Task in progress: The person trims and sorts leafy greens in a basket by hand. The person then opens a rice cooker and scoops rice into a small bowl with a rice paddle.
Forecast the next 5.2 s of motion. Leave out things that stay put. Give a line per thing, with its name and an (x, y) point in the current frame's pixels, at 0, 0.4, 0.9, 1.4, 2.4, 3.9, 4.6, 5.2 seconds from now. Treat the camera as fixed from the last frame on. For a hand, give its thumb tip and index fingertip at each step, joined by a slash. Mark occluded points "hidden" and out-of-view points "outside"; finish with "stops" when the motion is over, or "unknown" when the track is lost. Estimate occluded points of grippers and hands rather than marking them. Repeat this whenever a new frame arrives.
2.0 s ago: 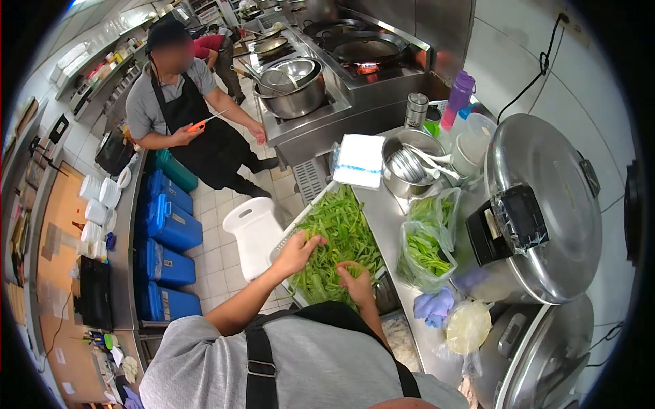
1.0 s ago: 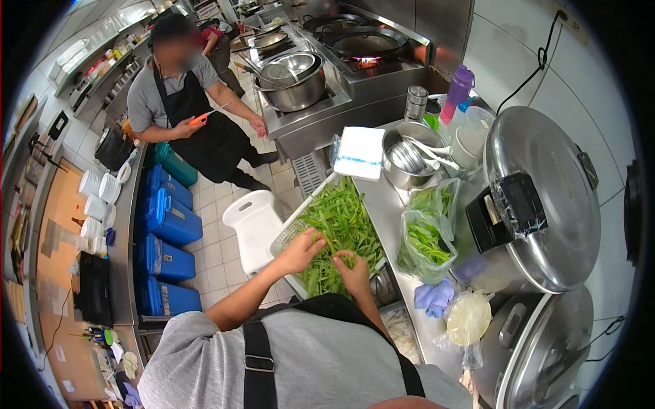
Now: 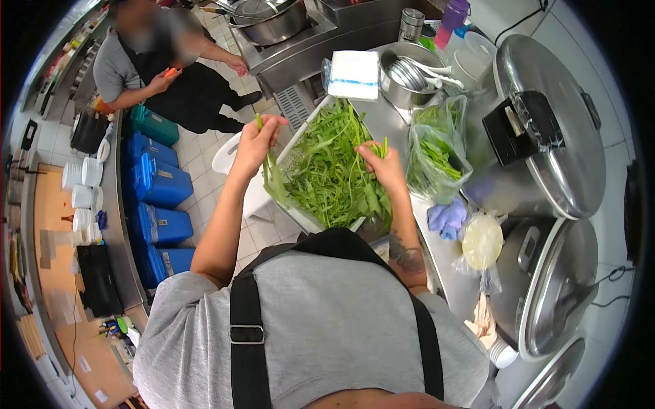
bunch of leafy green stems: (370, 164) (320, 156) (280, 149) (284, 166) (284, 133) (262, 170) (305, 170) (284, 155)
left hand: (278, 120)/(286, 123) (287, 121)/(296, 120) (248, 117)/(260, 119) (256, 93)/(265, 101) (246, 110)/(257, 113) (219, 107)/(217, 125) (199, 87)/(205, 96) (257, 127)/(266, 132)
right hand: (360, 149)/(359, 151) (318, 139)/(321, 139) (283, 150)/(292, 143) (274, 147)/(279, 154) (301, 129)/(303, 124) (270, 161)/(272, 160) (297, 155)/(299, 152) (289, 155)/(296, 147)

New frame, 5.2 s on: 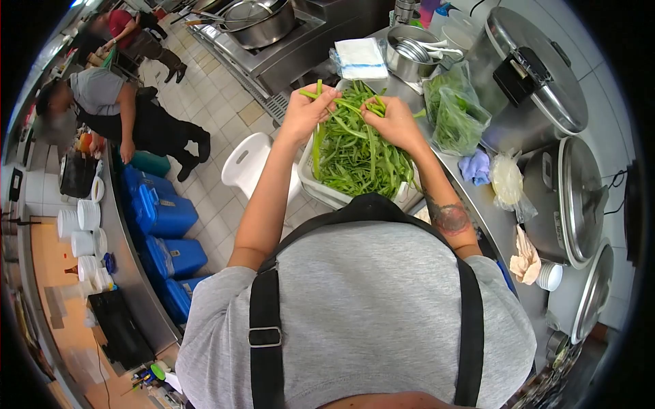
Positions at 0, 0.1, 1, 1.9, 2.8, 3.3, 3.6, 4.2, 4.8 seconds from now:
bunch of leafy green stems: (360, 115) (361, 116) (375, 114) (436, 134) (406, 146) (380, 103) (401, 58) (390, 121) (398, 137)
left hand: (333, 90)/(339, 96) (335, 92)/(339, 97) (301, 92)/(310, 94) (303, 86)/(305, 91) (334, 160)/(312, 137) (341, 157)/(332, 147) (367, 97)/(353, 69) (375, 145)/(371, 130) (351, 143)/(350, 134)
right hand: (365, 114)/(366, 109) (367, 114)/(368, 110) (362, 107)/(360, 102) (435, 99)/(428, 103) (406, 118)/(401, 118) (364, 101)/(363, 82) (381, 63)/(380, 31) (393, 101)/(393, 92) (392, 133)/(394, 133)

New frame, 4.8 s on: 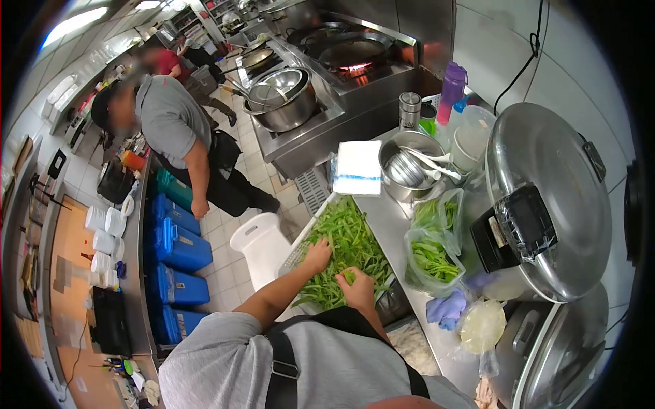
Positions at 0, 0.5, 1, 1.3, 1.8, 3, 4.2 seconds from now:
bunch of leafy green stems: (346, 279) (345, 279) (347, 280) (349, 278) (348, 280) (347, 279) (303, 281)
left hand: (325, 259)/(328, 250) (326, 266)/(333, 250) (322, 263)/(327, 256) (323, 260)/(327, 252) (320, 263)/(326, 257) (293, 230)/(292, 232) (288, 261)/(286, 257)
right hand: (340, 274)/(345, 273) (338, 280)/(344, 272) (347, 281)/(353, 264) (346, 282)/(354, 265) (347, 283)/(355, 264) (343, 285)/(351, 267) (295, 279)/(301, 274)

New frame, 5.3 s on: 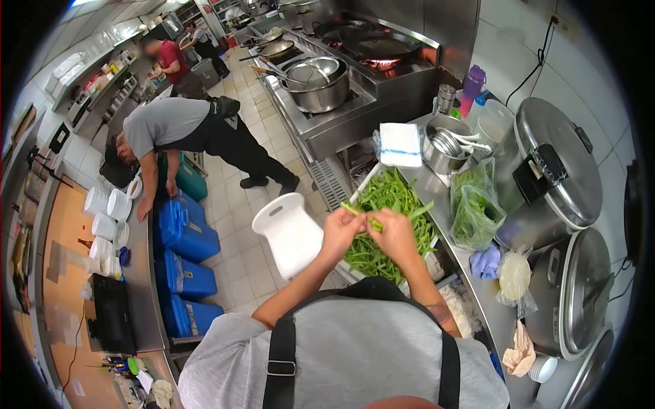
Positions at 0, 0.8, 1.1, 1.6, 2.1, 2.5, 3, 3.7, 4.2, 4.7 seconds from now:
bunch of leafy green stems: (377, 223) (391, 245) (424, 256) (459, 290) (436, 297) (395, 265) (396, 255) (390, 265) stops
left hand: (363, 215)/(362, 214) (380, 240)/(379, 238) (381, 245)/(381, 242) (375, 253)/(377, 249) (382, 262)/(392, 249) (374, 274)/(372, 246) (382, 290)/(383, 262) (368, 244)/(364, 228) stops
right hand: (370, 224)/(371, 217) (386, 243)/(387, 238) (445, 236)/(440, 237) (486, 269)/(482, 273) (457, 275)/(453, 277) (390, 256)/(398, 249) (391, 254)/(399, 246) (392, 269)/(390, 264) stops

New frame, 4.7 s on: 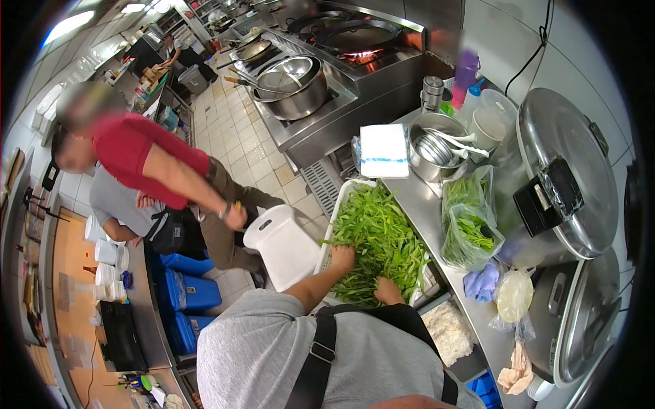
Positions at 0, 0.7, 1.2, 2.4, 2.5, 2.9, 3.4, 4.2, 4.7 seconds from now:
bunch of leafy green stems: (379, 286) (379, 287) (378, 289) (372, 297) (369, 295) (358, 281) (369, 296) (377, 287) (369, 261)
left hand: (351, 260)/(350, 250) (357, 279)/(357, 261) (353, 245)/(370, 240) (352, 235)/(358, 237) (353, 232)/(359, 234) (346, 250)/(353, 249) (353, 269)/(363, 264) (360, 216)/(357, 217) (359, 197)/(360, 207)
right hand: (379, 291)/(378, 278) (378, 292)/(379, 284) (380, 293)/(379, 282) (374, 292)/(374, 293) (370, 290)/(371, 290) (357, 280)/(360, 267) (368, 295)/(371, 282) (372, 287)/(380, 277) (368, 259)/(377, 259)

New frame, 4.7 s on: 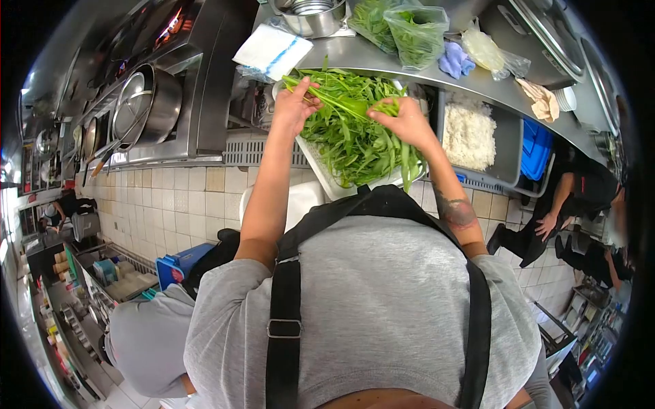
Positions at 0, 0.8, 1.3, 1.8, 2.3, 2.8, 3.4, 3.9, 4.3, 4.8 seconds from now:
bunch of leafy green stems: (377, 115) (377, 107) (394, 107) (397, 107) (398, 100) (466, 117) (461, 114) (455, 115) (419, 128) (453, 111)
left hand: (307, 78)/(316, 87) (351, 71)/(348, 69) (332, 68)/(334, 72) (345, 73)/(348, 75) (365, 66)/(369, 65) (351, 157)/(348, 154) (376, 161)/(375, 161) (367, 157)/(364, 158) (399, 143)/(394, 144) (414, 131)/(404, 133)
right hand: (375, 114)/(379, 108) (381, 96)/(373, 105) (411, 86)/(405, 93) (382, 93)/(383, 100) (388, 77)/(381, 82) (483, 79)/(475, 78) (462, 70)/(458, 74) (433, 100)/(431, 99) (420, 133)/(411, 126) (438, 97)/(432, 97)

